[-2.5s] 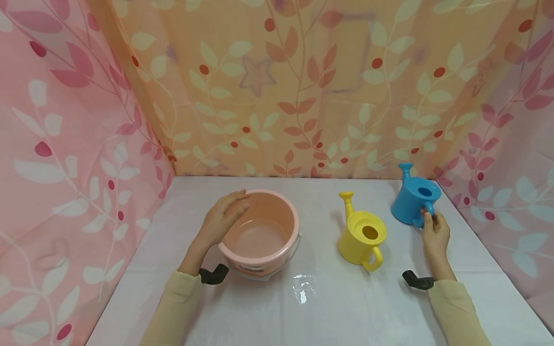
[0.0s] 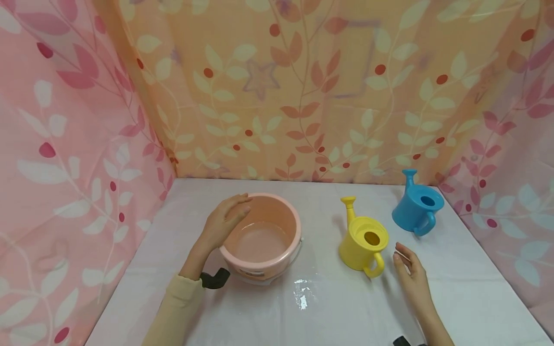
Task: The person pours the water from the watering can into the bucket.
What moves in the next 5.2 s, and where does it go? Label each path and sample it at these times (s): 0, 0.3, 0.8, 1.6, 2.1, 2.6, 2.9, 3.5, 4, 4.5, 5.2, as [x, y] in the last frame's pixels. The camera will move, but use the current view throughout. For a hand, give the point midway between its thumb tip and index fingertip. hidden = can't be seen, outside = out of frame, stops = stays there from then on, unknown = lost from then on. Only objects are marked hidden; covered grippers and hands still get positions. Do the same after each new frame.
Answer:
yellow watering can: [364, 244] [364, 244] [364, 244] [363, 243] [366, 244] [367, 244] [368, 243] [367, 235] [366, 230] [359, 229] [342, 236]
right hand: [398, 249] [391, 255] [383, 259] [375, 259] [380, 259] [385, 258] [386, 255] [389, 249] [391, 245] [386, 241] [369, 241]

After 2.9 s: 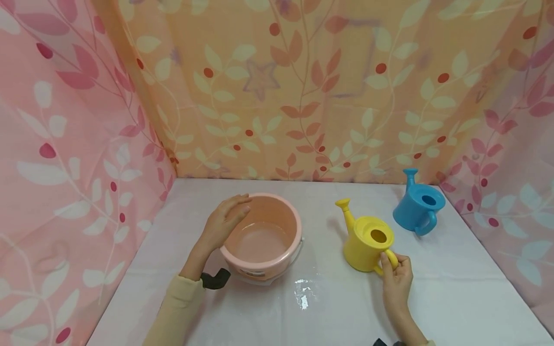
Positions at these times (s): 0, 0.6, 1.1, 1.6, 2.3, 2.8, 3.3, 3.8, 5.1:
yellow watering can: [369, 243] [368, 235] [367, 230] [359, 229] [343, 236] [337, 239] [338, 237] [338, 235] [339, 231]
right hand: [387, 255] [390, 248] [392, 245] [387, 241] [370, 241] [364, 242] [363, 235] [362, 230] [359, 222]

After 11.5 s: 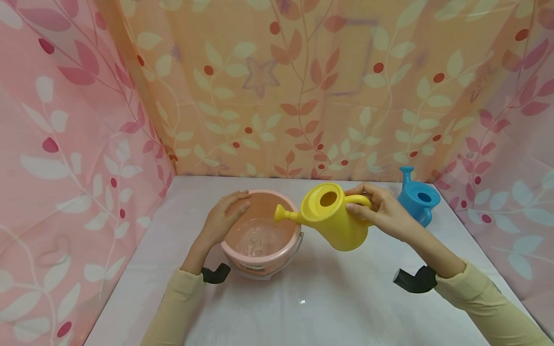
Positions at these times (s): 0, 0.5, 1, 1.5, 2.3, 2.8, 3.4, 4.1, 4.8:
yellow watering can: [334, 217] [334, 216] [334, 217] [334, 216] [328, 214] [324, 212] stops
right hand: [347, 204] [346, 203] [345, 203] [345, 203] [337, 201] [330, 199] stops

